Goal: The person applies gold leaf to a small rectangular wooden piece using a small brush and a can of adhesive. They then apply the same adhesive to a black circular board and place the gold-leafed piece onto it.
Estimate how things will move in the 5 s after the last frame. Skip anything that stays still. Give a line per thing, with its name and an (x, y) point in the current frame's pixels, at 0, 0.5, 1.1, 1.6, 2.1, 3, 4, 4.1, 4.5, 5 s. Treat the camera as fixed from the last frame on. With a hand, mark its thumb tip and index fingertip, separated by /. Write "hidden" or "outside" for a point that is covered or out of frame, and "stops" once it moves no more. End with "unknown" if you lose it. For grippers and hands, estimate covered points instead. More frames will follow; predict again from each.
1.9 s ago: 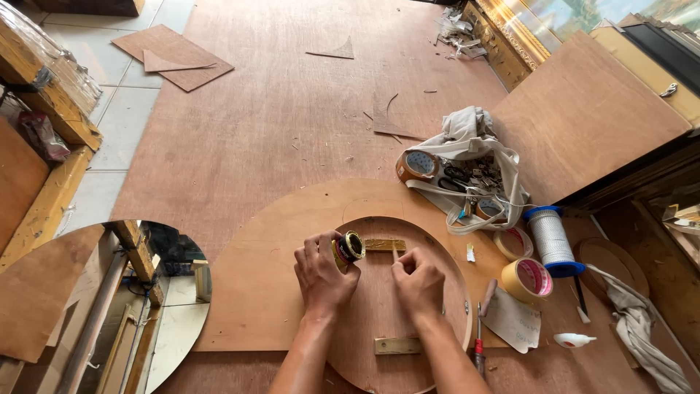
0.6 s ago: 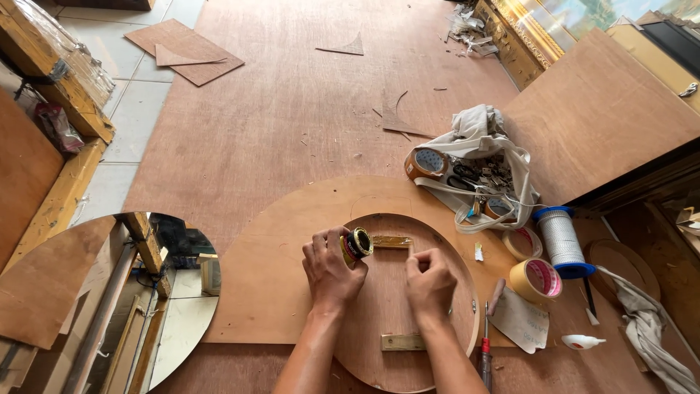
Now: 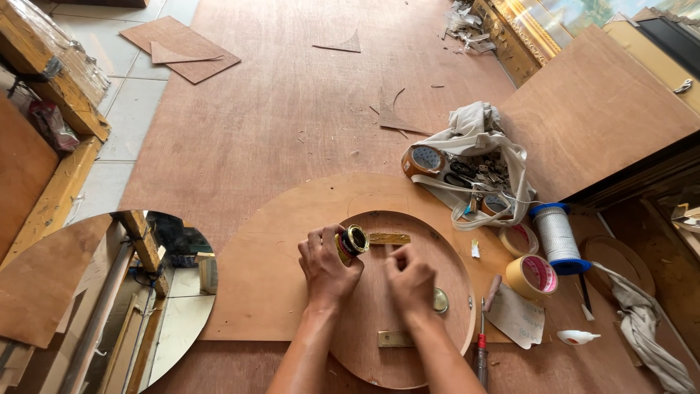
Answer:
small open can of adhesive: (351, 242) (350, 243) (352, 242) (365, 247) (391, 265) (385, 284) (375, 348) (377, 348) (377, 348) (353, 327)
thin wooden applicator stick: (388, 251) (385, 247) (411, 248) (465, 221) (424, 270) (437, 260) (449, 327) (447, 327) (451, 325) (459, 315)
left hand: (354, 263)/(342, 233) (354, 264)/(342, 234) (354, 265)/(343, 234) (361, 265)/(359, 236) (386, 280)/(390, 252) (389, 303)/(377, 272) (385, 374)/(365, 337) (385, 377)/(366, 337) (386, 376)/(366, 337) (348, 351)/(346, 316)
right hand: (385, 262)/(385, 262) (384, 255)/(386, 255) (415, 252)/(416, 251) (477, 238)/(477, 232) (437, 271)/(433, 267) (458, 265)/(447, 254) (479, 341)/(465, 321) (478, 340)/(464, 320) (482, 338)/(468, 318) (482, 326)/(475, 313)

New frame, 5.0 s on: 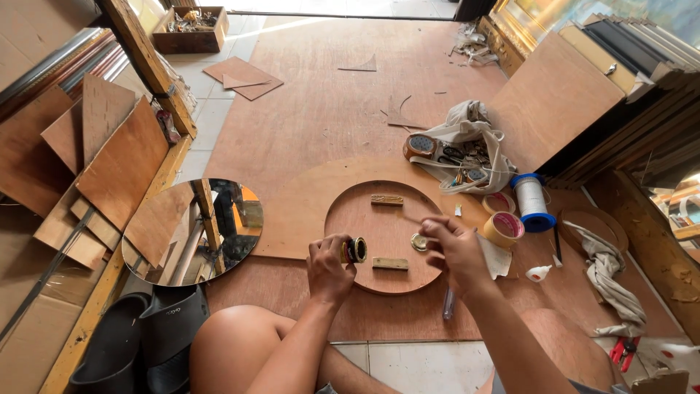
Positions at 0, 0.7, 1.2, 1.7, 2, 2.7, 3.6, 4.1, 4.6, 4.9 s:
small open can of adhesive: (353, 251) (363, 257) (362, 258) (369, 260) (369, 263) (370, 263) (360, 256) (362, 259) (365, 259) (371, 262)
thin wooden applicator stick: (411, 219) (392, 266) (394, 266) (401, 266) (411, 268) (401, 271) (383, 269) (392, 264) (389, 263) (383, 268)
left hand: (350, 268)/(348, 241) (357, 274)/(360, 247) (356, 274)/(360, 248) (361, 275)/(368, 248) (360, 278)/(369, 251) (362, 279)/(369, 252) (353, 273)/(357, 247) (354, 275)/(360, 249) (358, 276)/(363, 248) (360, 279)/(369, 251)
right hand: (424, 223)/(423, 220) (402, 271)/(406, 277) (393, 273)/(395, 277) (401, 273)/(405, 275) (412, 275)/(414, 277) (406, 279)/(406, 284) (380, 275)/(383, 280) (393, 271)/(396, 277) (396, 264)/(397, 265) (385, 265)/(386, 263)

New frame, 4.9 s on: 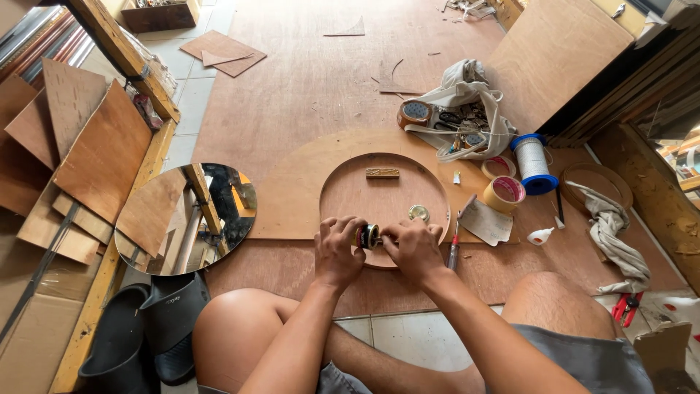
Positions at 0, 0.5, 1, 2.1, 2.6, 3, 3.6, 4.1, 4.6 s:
thin wooden applicator stick: (381, 241) (382, 211) (382, 208) (384, 209) (385, 209) (405, 174) (380, 238) (378, 244) (382, 239)
left hand: (358, 253)/(365, 225) (363, 246)/(353, 223) (364, 247)/(354, 223) (362, 246)/(354, 223) (362, 246)/(355, 222) (354, 246)/(350, 222) (351, 248)/(352, 222) stops
right hand: (382, 238)/(383, 236) (395, 214)/(393, 209) (397, 210)/(392, 205) (397, 211)/(394, 208) (396, 213)/(395, 210) (416, 186)/(411, 181) (387, 240)/(392, 247) stops

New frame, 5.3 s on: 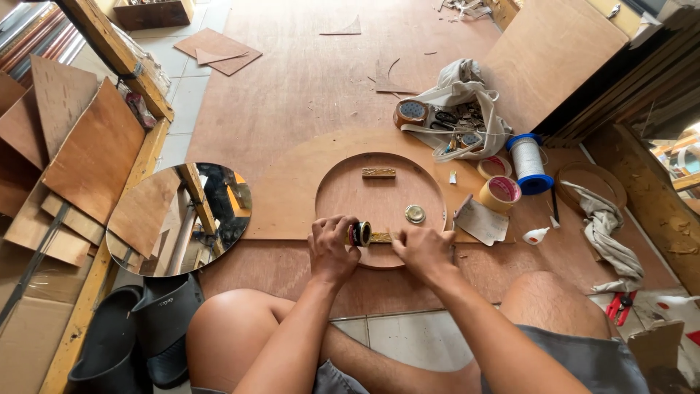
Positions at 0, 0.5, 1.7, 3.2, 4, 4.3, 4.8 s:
thin wooden applicator stick: (390, 235) (388, 239) (386, 239) (396, 233) (392, 244) (376, 241) (380, 246)
right hand: (393, 244)/(398, 250) (389, 247)/(392, 253) (392, 242)/(392, 245) (405, 235)/(405, 239) (393, 251)/(396, 256) (380, 247)/(383, 252) (383, 251)/(385, 255)

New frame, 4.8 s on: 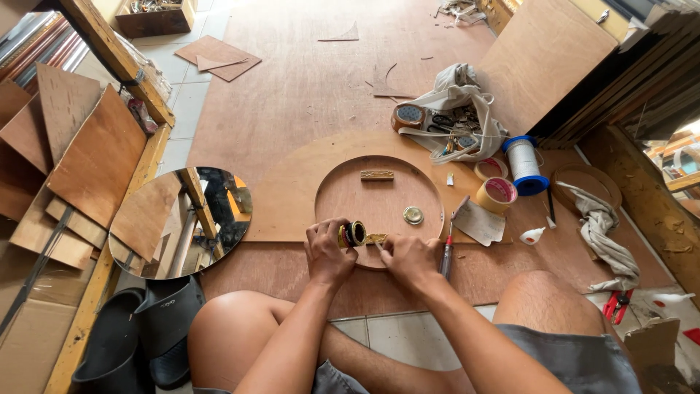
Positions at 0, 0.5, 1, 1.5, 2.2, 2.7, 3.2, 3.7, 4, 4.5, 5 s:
thin wooden applicator stick: (378, 246) (395, 246) (406, 234) (397, 246) (407, 240) (408, 244) (403, 245) (377, 245) (375, 243) (390, 242) (387, 236)
right hand: (381, 251)/(384, 255) (399, 252)/(400, 257) (411, 242)/(412, 247) (399, 254)/(401, 259) (410, 248)/(413, 251) (410, 253)/(415, 255) (404, 255)/(407, 257) (379, 250)/(381, 253) (376, 249)/(377, 249) (391, 249)/(393, 252) (387, 234)/(387, 236)

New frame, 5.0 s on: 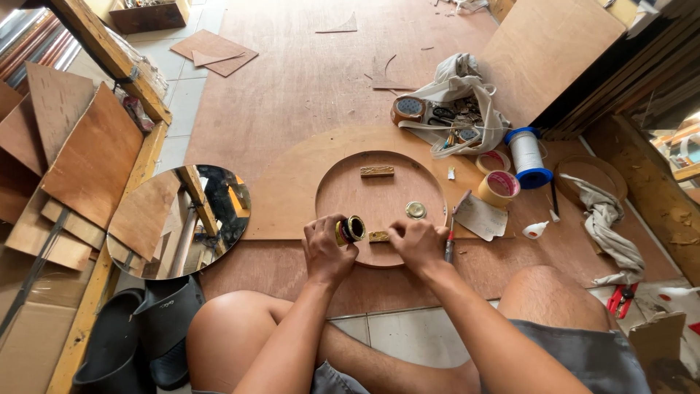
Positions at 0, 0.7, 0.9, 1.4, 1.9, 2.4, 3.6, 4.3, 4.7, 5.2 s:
small open can of adhesive: (350, 230) (354, 230) (353, 231) (352, 231) (353, 228) (362, 214) (475, 205) stops
thin wooden applicator stick: (387, 232) (400, 234) (401, 238) (403, 237) (434, 180) (427, 195) hidden hidden hidden hidden
small round metal can lid: (415, 210) (415, 210) (415, 210) (415, 210) (415, 210) (415, 210) (515, 176) (506, 206) (474, 206) (440, 214)
round rimmed wooden frame with two blocks: (381, 209) (381, 209) (381, 209) (381, 209) (381, 209) (381, 209) (381, 209) (381, 209) (381, 209) (357, 191)
left hand: (351, 250)/(344, 222) (354, 250)/(347, 221) (353, 251)/(347, 223) (353, 250)/(347, 222) (355, 246)/(347, 219) (366, 231)/(356, 205) (478, 222)/(470, 194) (425, 234)/(415, 213) (344, 243)/(341, 266) (325, 235)/(314, 233)
right hand: (388, 230)/(387, 232) (401, 242)/(405, 246) (404, 244)/(407, 251) (405, 244)/(408, 249) (439, 190)/(436, 190) (424, 201)/(422, 202) (511, 187)/(521, 178) (502, 214)/(512, 204) (467, 214)/(485, 206) (431, 219)/(445, 211)

